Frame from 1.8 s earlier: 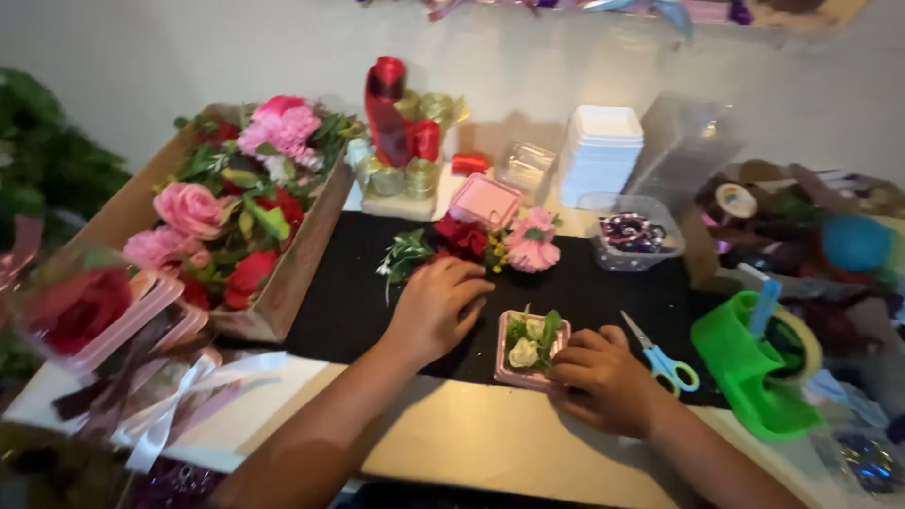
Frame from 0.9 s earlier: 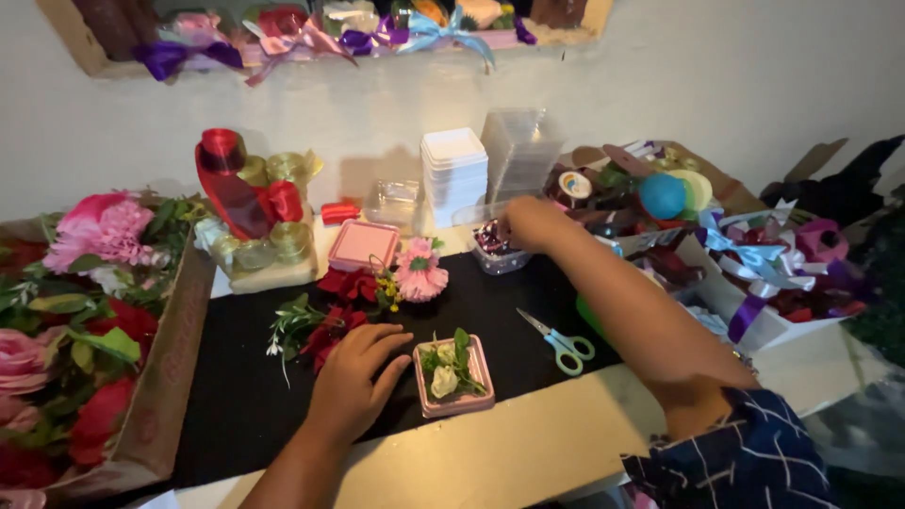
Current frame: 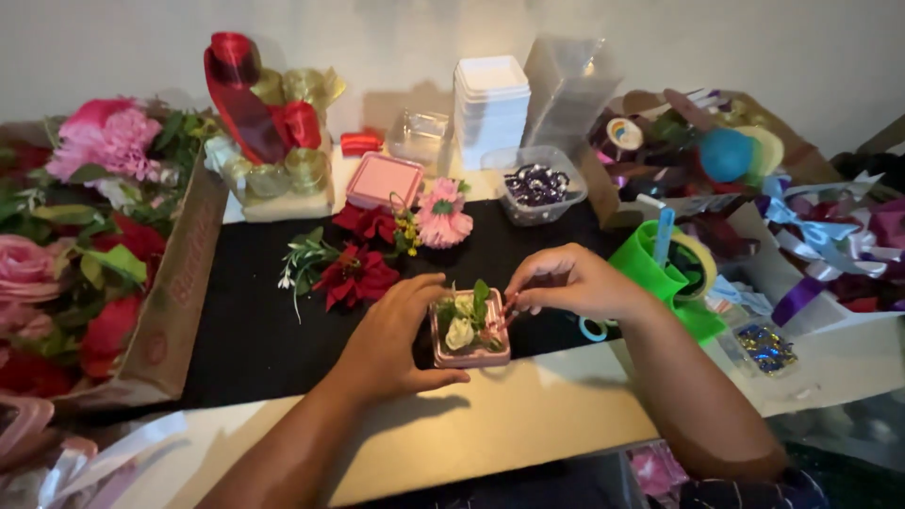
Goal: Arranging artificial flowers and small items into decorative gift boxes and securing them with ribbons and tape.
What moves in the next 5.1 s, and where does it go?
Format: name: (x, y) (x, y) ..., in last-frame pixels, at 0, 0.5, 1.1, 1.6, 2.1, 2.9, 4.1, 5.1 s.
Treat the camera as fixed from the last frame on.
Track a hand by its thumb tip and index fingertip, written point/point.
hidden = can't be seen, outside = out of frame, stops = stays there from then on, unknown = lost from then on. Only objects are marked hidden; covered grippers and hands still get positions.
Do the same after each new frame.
pink beaded bracelet: (502, 317) (483, 320) (479, 336) stops
pale blue heart-shaped tag: hidden hidden hidden hidden hidden (841, 284) (496, 317) (470, 326)
left hand: (462, 381)/(447, 289) (454, 363)/(439, 275) (449, 365)/(436, 273) (451, 369)/(446, 274) (444, 369)/(437, 271) (453, 368)/(442, 270) (462, 362)/(442, 264) (427, 317)/(419, 249)
right hand: (521, 298)/(512, 297) (496, 302)/(484, 297) (500, 296)/(487, 275) (829, 304)/(831, 284) (737, 302)/(747, 293) (800, 289)/(810, 287) (506, 304)/(497, 302) (524, 299)/(508, 265)

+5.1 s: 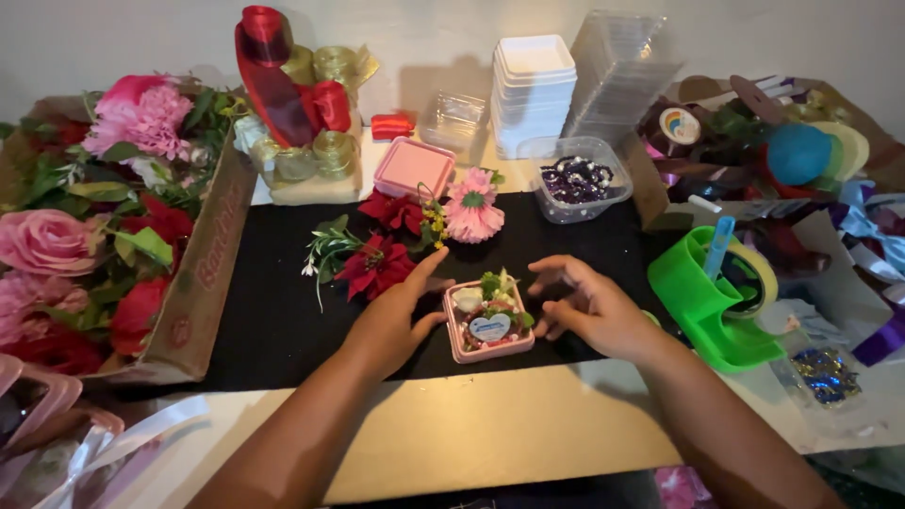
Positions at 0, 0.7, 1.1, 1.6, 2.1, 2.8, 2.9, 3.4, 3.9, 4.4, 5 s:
clear plastic lid: (455, 116) (455, 116) (447, 118) (453, 96) (577, 276) (527, 273) (482, 292) (491, 311) stops
left hand: (446, 319)/(441, 249) (424, 308)/(440, 278) (423, 312)/(436, 283) (415, 313)/(430, 285) (460, 377)/(443, 272) (458, 360)/(428, 249) (466, 368)/(436, 252) (477, 360)/(456, 273) (469, 365)/(456, 277) (473, 371)/(450, 276) (471, 372)/(448, 276)
right hand: (549, 306)/(534, 268) (487, 158)/(477, 144) (457, 137)/(457, 139) (487, 87)/(473, 72) (621, 240)/(605, 246) (547, 305)/(551, 236) (530, 318)/(523, 249) (527, 337)/(506, 256) (523, 360)/(504, 257) (520, 360)/(515, 234) (521, 357)/(515, 234)

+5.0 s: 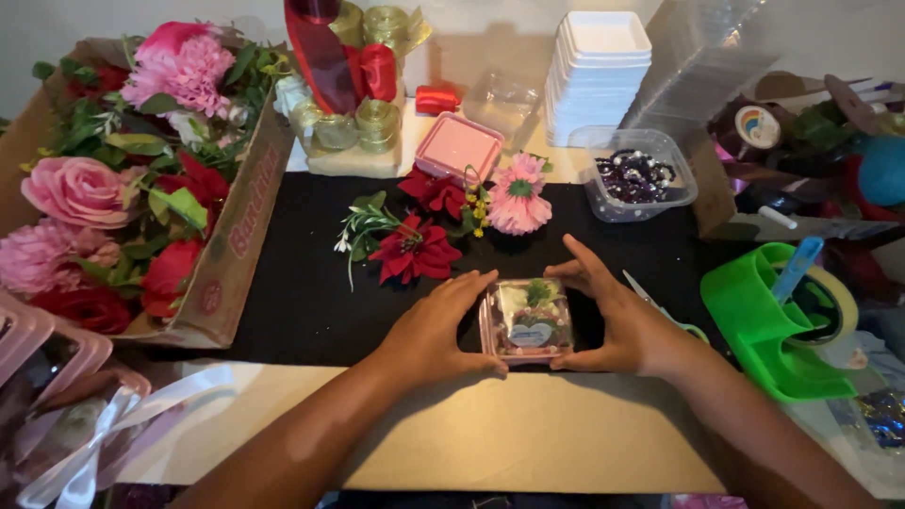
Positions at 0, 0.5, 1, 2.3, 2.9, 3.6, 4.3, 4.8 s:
pink box base with white flowers: (525, 325) (542, 326) (547, 322) (525, 321) stops
pale blue heart-shaped tag: (530, 335) (560, 331) (568, 326) (528, 329) (522, 334) stops
clear plastic lid: (529, 315) (555, 317) (560, 312) (528, 312) stops
piece of clear tape: hidden hidden hidden hidden hidden (854, 368) (854, 392) (863, 387)
left hand: (502, 377)/(489, 271) (501, 369)/(477, 251) (499, 372)/(477, 252) (501, 365)/(494, 263) (503, 381)/(491, 256) (483, 345)/(475, 246) stops
right hand: (557, 369)/(569, 236) (584, 355)/(585, 231) (591, 348)/(586, 226) (563, 360)/(583, 223) (803, 345)/(834, 328) (892, 384)/(871, 386) (866, 420)/(870, 432) outside

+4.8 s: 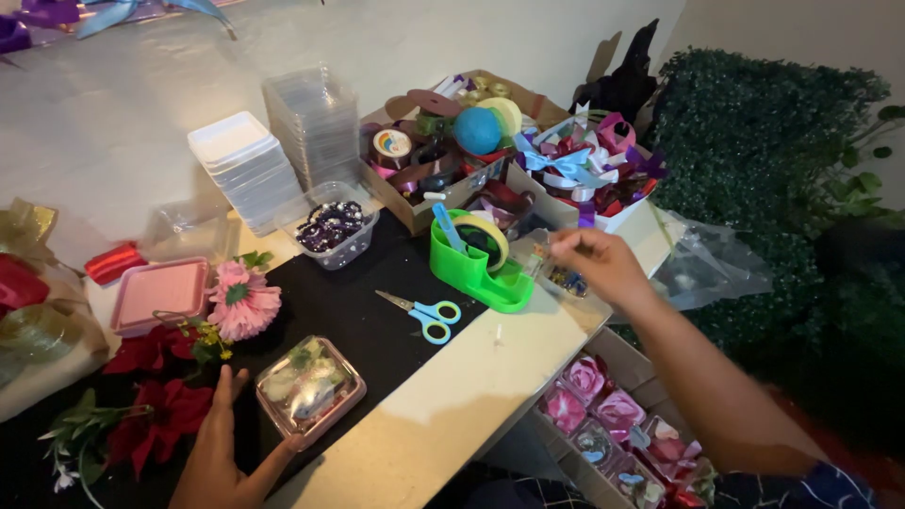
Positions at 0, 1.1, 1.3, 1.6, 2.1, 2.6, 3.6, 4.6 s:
pink box base with white flowers: (311, 394) (311, 394) (311, 394) (311, 394) (311, 394) (311, 394) (303, 401) (290, 406)
pale blue heart-shaped tag: (318, 402) (318, 402) (318, 402) (318, 402) (318, 402) (318, 402) (305, 409) (294, 420)
clear plastic lid: (307, 386) (307, 386) (307, 386) (307, 386) (307, 386) (307, 386) (298, 393) (286, 402)
piece of clear tape: (536, 259) (553, 203) (553, 209) (531, 204) (528, 206) (567, 226) (433, 237) (290, 272)
piece of clear tape: hidden hidden hidden (524, 257) (518, 264) (538, 273) (432, 322) (320, 360)
right hand: (561, 251)/(558, 252) (582, 222)/(556, 201) (582, 221)/(558, 207) (539, 256)/(537, 205) (527, 262)/(529, 208) (560, 271)/(567, 228) (451, 322)/(436, 239) (327, 364)/(292, 272)

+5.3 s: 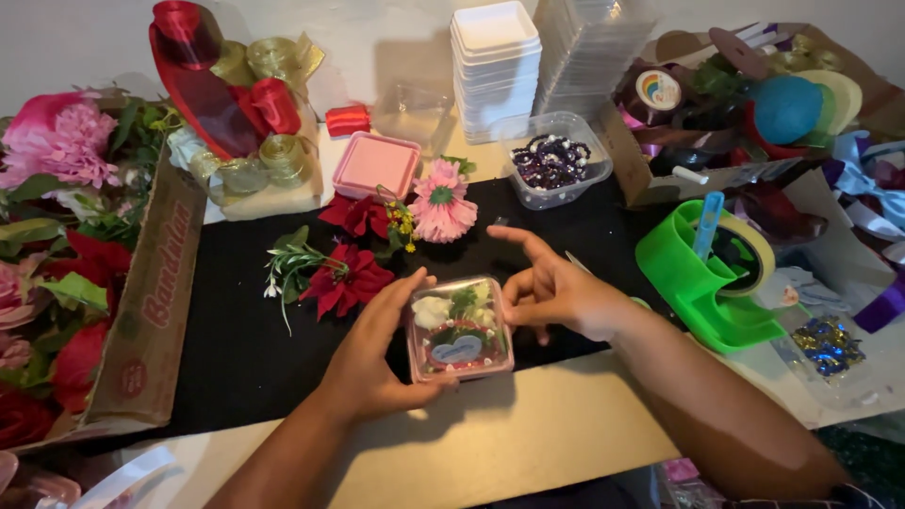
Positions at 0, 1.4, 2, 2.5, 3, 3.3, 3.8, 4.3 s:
pink box base with white flowers: (460, 334) (440, 310) (464, 347) (467, 340) (469, 314) stops
pale blue heart-shaped tag: (458, 348) (442, 322) (457, 337) (469, 350) (479, 329) (477, 331) (471, 337) (467, 332)
clear plastic lid: (458, 328) (438, 302) (463, 318) (466, 329) (479, 309) stops
piece of clear tape: (499, 225) (511, 235) (451, 332) (434, 321) (420, 312) (421, 313) (422, 321) (417, 315)
left hand: (447, 386)/(420, 271) (441, 358)/(395, 268) (447, 356)/(442, 326) (410, 332)/(400, 324) (409, 314)/(394, 312) (414, 316)/(397, 316) (414, 322)/(396, 321) (410, 315)/(400, 293)
right hand: (508, 317)/(492, 234) (503, 305)/(501, 238) (485, 348)/(458, 331) (488, 334)/(504, 230) (483, 373)/(491, 234) (482, 371)/(498, 234) (473, 378)/(501, 254) (469, 375)/(504, 253)

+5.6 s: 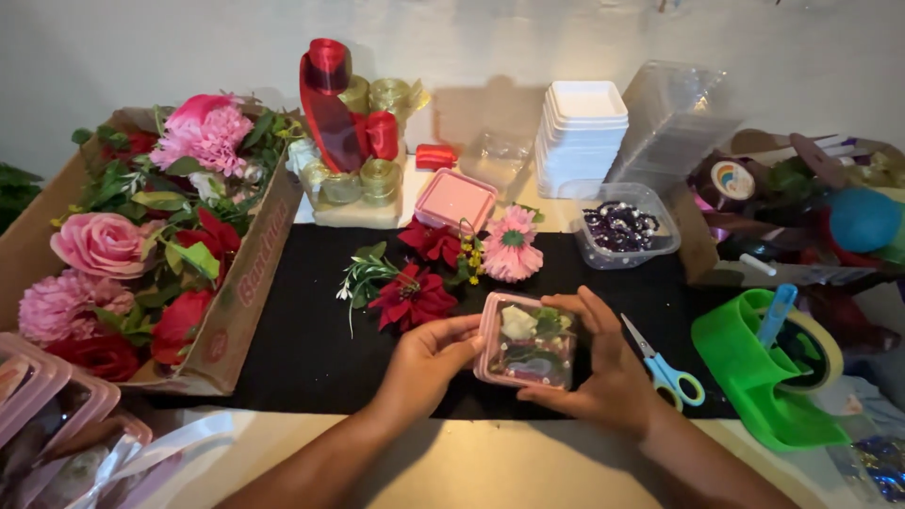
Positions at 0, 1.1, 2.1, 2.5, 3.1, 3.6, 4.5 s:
pink box base with white flowers: (523, 342) (530, 365) (564, 364) stops
clear plastic lid: (532, 344) (531, 354) (556, 350) stops
light blue ribbon bow: outside outside outside outside (833, 482) (664, 392) (583, 325)
piece of clear tape: hidden hidden hidden hidden hidden (902, 435) (860, 387)
left hand: (478, 340)/(488, 320) (510, 397)/(499, 303) (484, 334)/(480, 289) (491, 334)/(489, 295) (700, 459)/(703, 412) (586, 383)/(588, 379) (527, 326)/(528, 313)
right hand: (526, 400)/(582, 290) (554, 407)/(571, 277) outside outside (709, 444)/(730, 425) (879, 479)/outside outside/(891, 394)

